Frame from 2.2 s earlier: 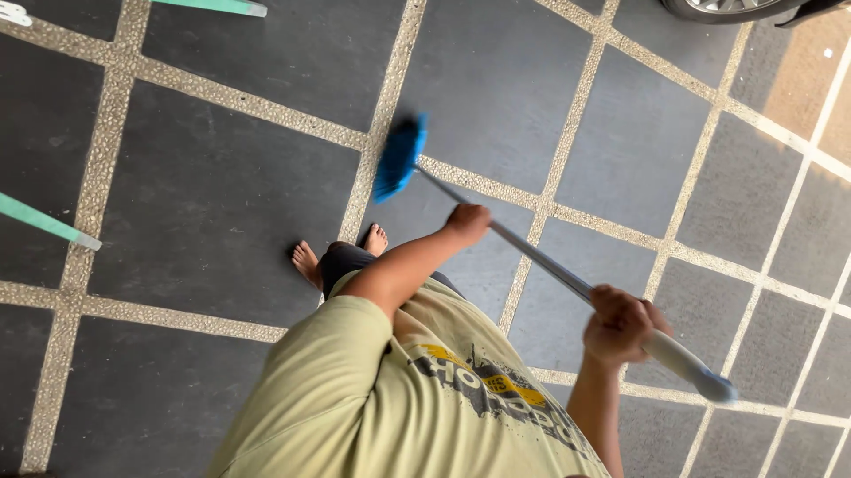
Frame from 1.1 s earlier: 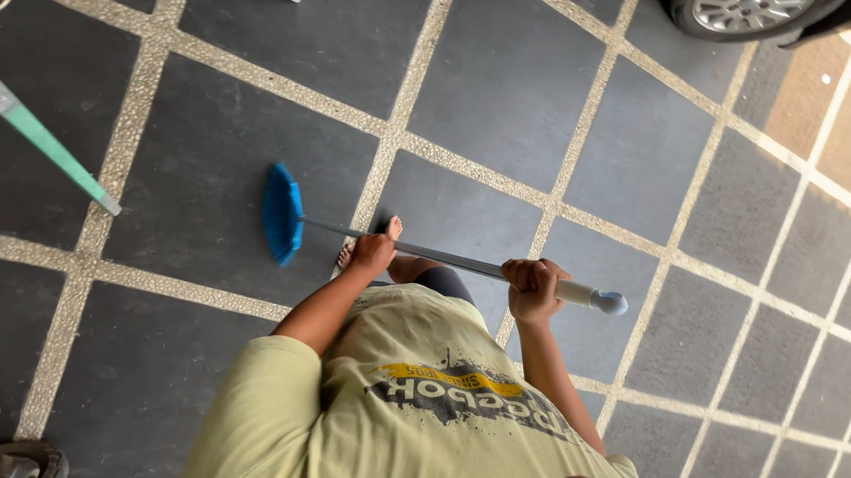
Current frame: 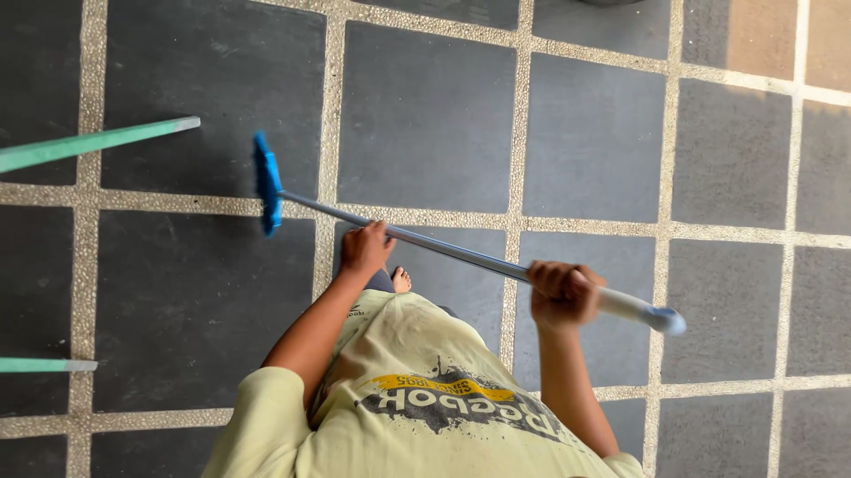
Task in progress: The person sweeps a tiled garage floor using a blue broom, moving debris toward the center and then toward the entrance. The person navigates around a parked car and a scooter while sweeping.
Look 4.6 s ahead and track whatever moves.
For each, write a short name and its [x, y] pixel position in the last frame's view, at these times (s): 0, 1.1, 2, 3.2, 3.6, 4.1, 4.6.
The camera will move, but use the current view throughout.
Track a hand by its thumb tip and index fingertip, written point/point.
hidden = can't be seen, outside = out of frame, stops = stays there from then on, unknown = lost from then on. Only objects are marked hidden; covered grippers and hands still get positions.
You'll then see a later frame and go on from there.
blue broom with gray handle: [412, 239] [543, 125] [589, 82] outside outside outside [605, 26]
left hand: [393, 238]/[382, 230] [525, 155]/[514, 148] [558, 112]/[552, 107] [456, 14]/[446, 10] [588, 30]/[584, 23] [679, 32]/[679, 20] [550, 68]/[542, 59]
right hand: [578, 277]/[574, 295] [755, 149]/[730, 177] [758, 55]/[749, 76] outside outside outside outside/[764, 1]

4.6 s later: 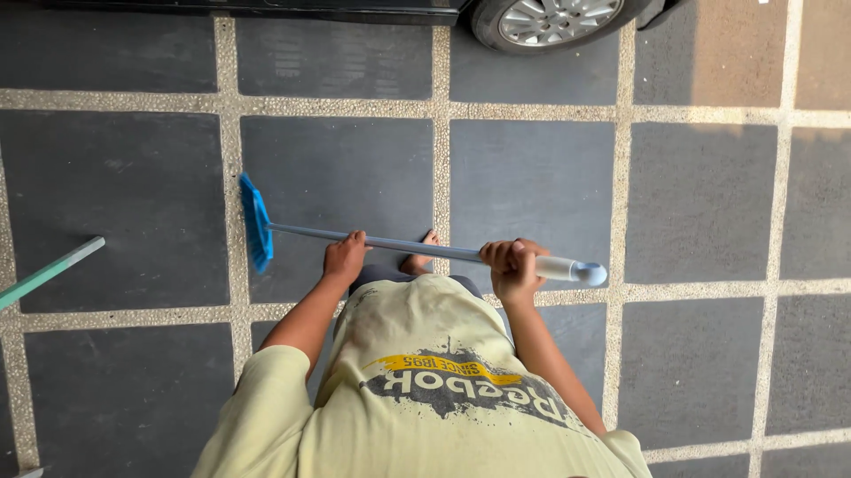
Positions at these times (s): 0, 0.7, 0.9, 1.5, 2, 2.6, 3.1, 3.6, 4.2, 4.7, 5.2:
blue broom with gray handle: [386, 243] [458, 267] [442, 291] [341, 343] [492, 331] [492, 379] [483, 399] [569, 407] [441, 345] [480, 303] [492, 236]
left hand: [372, 244]/[362, 234] [474, 246]/[470, 229] [456, 271]/[447, 254] [329, 329]/[319, 319] [483, 291]/[481, 280] [476, 347]/[464, 344] [463, 357]/[464, 354] [547, 352]/[543, 344] [410, 321]/[400, 312] [470, 279]/[470, 273] [486, 227]/[484, 213]
right hand: [516, 243]/[520, 265] [498, 415]/[506, 403] [597, 457]/[591, 467] [437, 340]/[452, 356] [592, 432]/[599, 450] [702, 475]/outside outside outside [590, 393]/[591, 409] [574, 381]/[568, 402] [684, 385]/[663, 402]

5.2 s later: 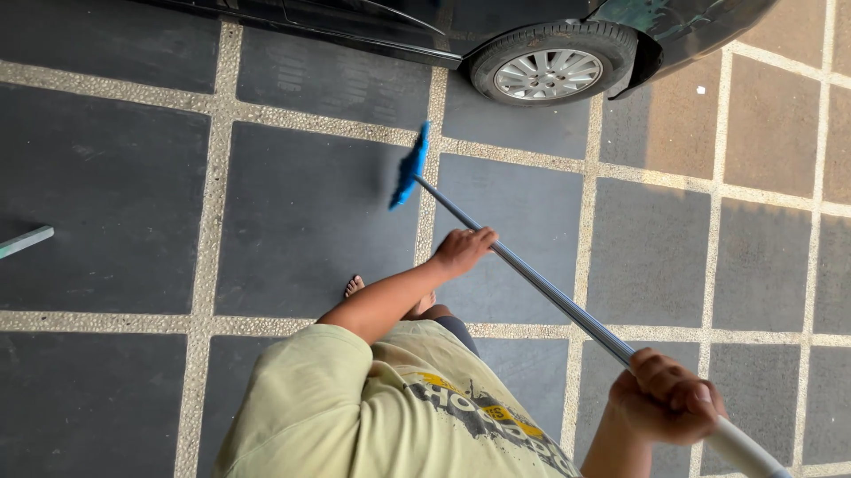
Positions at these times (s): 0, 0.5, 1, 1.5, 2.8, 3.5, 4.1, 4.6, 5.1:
blue broom with gray handle: [508, 256] [371, 178] [525, 164] [531, 156] [404, 112] [469, 126] [221, 114] [370, 137] [532, 184]
left hand: [491, 251]/[490, 237] [336, 189]/[319, 176] [508, 180]/[497, 167] [524, 177]/[519, 167] [428, 134]/[411, 137] [467, 156]/[465, 146] [231, 140]/[212, 126] [391, 160]/[374, 142] [533, 208]/[529, 196]
right hand: [697, 389]/[675, 406] [506, 181]/[507, 195] [681, 162]/[666, 191] [738, 139]/[719, 173] [539, 76]/[530, 113] [659, 121]/[647, 136] [311, 74]/[312, 82] [497, 114]/[487, 138] [626, 211]/[615, 218]

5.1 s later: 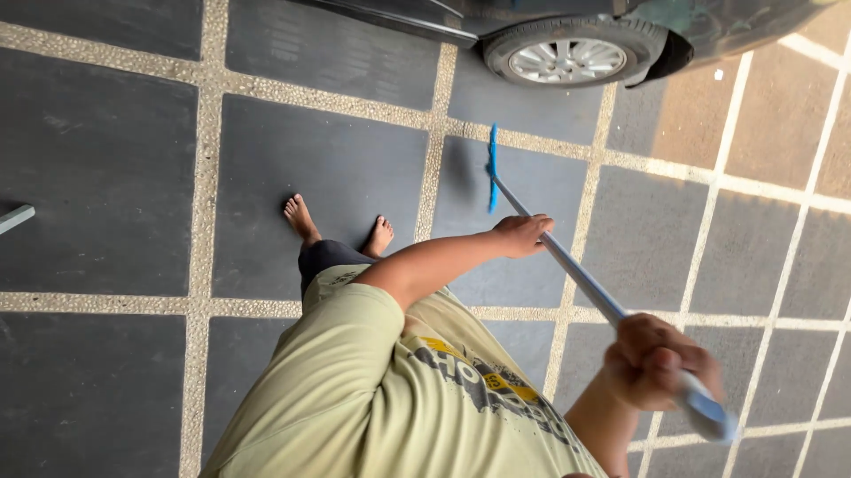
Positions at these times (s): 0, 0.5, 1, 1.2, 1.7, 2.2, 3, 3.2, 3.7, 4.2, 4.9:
blue broom with gray handle: [555, 248] [388, 235] [314, 242] [366, 258] [442, 322] [356, 365] [481, 409] [454, 432] [296, 456] [418, 445] [496, 462]
left hand: [546, 246]/[543, 232] [375, 229]/[371, 215] [318, 225]/[311, 212] [376, 235]/[373, 221] [446, 296]/[436, 279] [339, 332]/[321, 323] [481, 355]/[476, 343] [456, 384]/[446, 374] [297, 406]/[288, 401] [407, 382]/[407, 376] [473, 411]/[464, 404]
right hand: [664, 360]/[650, 359] [606, 298]/[589, 316] [442, 290]/[436, 309] [480, 355]/[469, 370] outside [535, 408]/[532, 422] outside outside outside outside outside

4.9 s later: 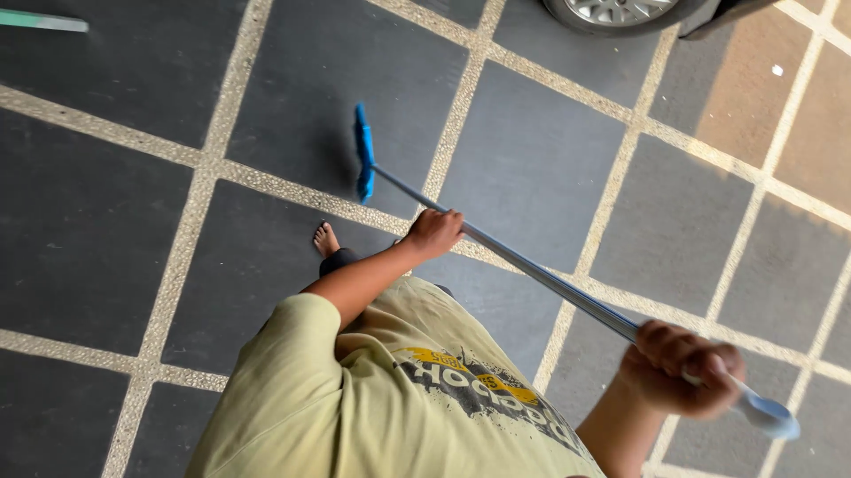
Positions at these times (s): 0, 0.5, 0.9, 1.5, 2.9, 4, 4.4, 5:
blue broom with gray handle: [479, 236] [370, 187] [434, 156] [345, 89] outside outside outside outside
left hand: [463, 236]/[454, 226] [356, 188]/[349, 182] [442, 162]/[437, 155] [356, 114]/[345, 94] outside outside outside outside
right hand: [720, 364]/[696, 372] [548, 204]/[534, 225] [570, 225]/[552, 241] [563, 154]/[531, 181] outside outside outside outside

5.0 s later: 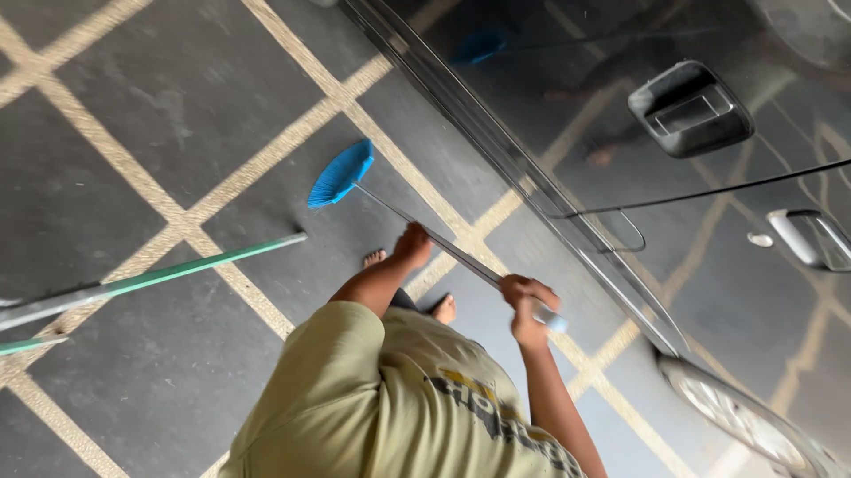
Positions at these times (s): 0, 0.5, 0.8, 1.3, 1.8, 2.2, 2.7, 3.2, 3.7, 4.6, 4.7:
blue broom with gray handle: [441, 243] [518, 310] [506, 308] [411, 149] [490, 224] [507, 319] [437, 230] [531, 350] [580, 454] [557, 382] [582, 414]
left hand: [434, 236]/[421, 218] [513, 326]/[520, 314] [494, 320]/[498, 309] [399, 142]/[397, 153] [491, 228]/[485, 231] [493, 327]/[502, 314] [421, 242]/[419, 228] [511, 352]/[509, 341] [545, 437]/[547, 424] [534, 367]/[531, 357] [557, 400]/[556, 388]
right hand: [530, 287]/[522, 294] outside/[638, 472] outside [512, 226]/[500, 227] [577, 365]/[566, 347] outside [588, 360]/[563, 370] outside outside outside outside

